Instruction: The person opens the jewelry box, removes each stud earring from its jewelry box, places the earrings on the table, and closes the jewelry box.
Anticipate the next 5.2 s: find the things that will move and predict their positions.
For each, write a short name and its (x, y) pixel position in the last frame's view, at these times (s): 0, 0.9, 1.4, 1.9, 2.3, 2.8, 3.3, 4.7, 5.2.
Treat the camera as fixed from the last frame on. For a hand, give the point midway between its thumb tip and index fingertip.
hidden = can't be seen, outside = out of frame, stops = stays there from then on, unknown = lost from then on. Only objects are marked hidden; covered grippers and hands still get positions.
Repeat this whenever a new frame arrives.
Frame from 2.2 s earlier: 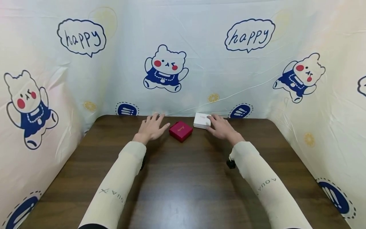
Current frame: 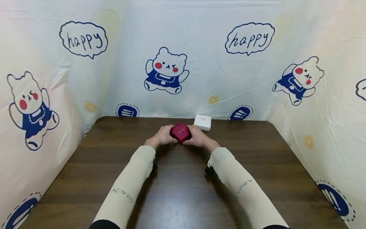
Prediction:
red jewelry box lid: (181, 131) (182, 130) (183, 130) (184, 134) (186, 136) (187, 144) (189, 147) stops
red jewelry box base with black lining: (181, 136) (182, 135) (183, 136) (184, 139) (186, 141) (187, 149) (189, 152) stops
left hand: (171, 134) (172, 133) (173, 134) (174, 137) (174, 140) (175, 146) (176, 151) (179, 147) (180, 148)
right hand: (179, 135) (180, 134) (181, 135) (182, 137) (184, 141) (186, 147) (189, 148) (183, 149) (183, 149)

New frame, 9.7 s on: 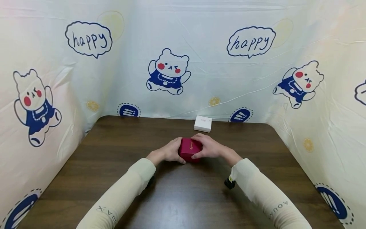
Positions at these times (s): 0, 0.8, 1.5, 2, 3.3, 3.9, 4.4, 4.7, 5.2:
red jewelry box lid: (191, 146) (194, 147) (197, 146) (198, 145) (210, 142) (215, 141) (216, 141) stops
right hand: (185, 148) (189, 149) (192, 149) (195, 148) (208, 144) (212, 143) (214, 143) stops

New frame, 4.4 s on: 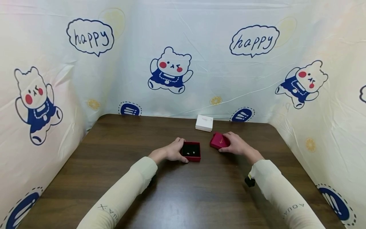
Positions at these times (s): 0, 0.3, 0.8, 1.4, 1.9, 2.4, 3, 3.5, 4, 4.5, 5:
right hand: (216, 142) (217, 143) (217, 143) (218, 143) (218, 143) (216, 142) (205, 142) (198, 145) (194, 149) (190, 151) (188, 152)

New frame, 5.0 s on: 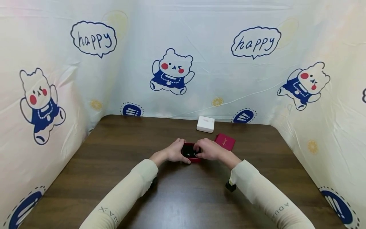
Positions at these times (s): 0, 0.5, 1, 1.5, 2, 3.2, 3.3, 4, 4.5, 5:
small silver stud earring: (194, 153) (194, 153) hidden hidden hidden (196, 154) (196, 154) (197, 154) (196, 156) (194, 162)
right hand: (189, 153) (189, 154) (188, 155) (188, 155) (188, 155) (191, 155) (191, 155) (192, 155) (191, 158) (190, 164)

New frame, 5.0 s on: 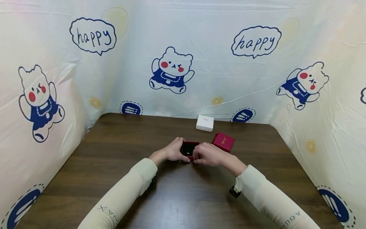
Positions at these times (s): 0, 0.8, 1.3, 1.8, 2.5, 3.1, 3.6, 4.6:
small silver stud earring: (193, 161) (190, 170) stops
right hand: (189, 162) (186, 172) (185, 174) (186, 171) (187, 163) (185, 157) (184, 153) (183, 153)

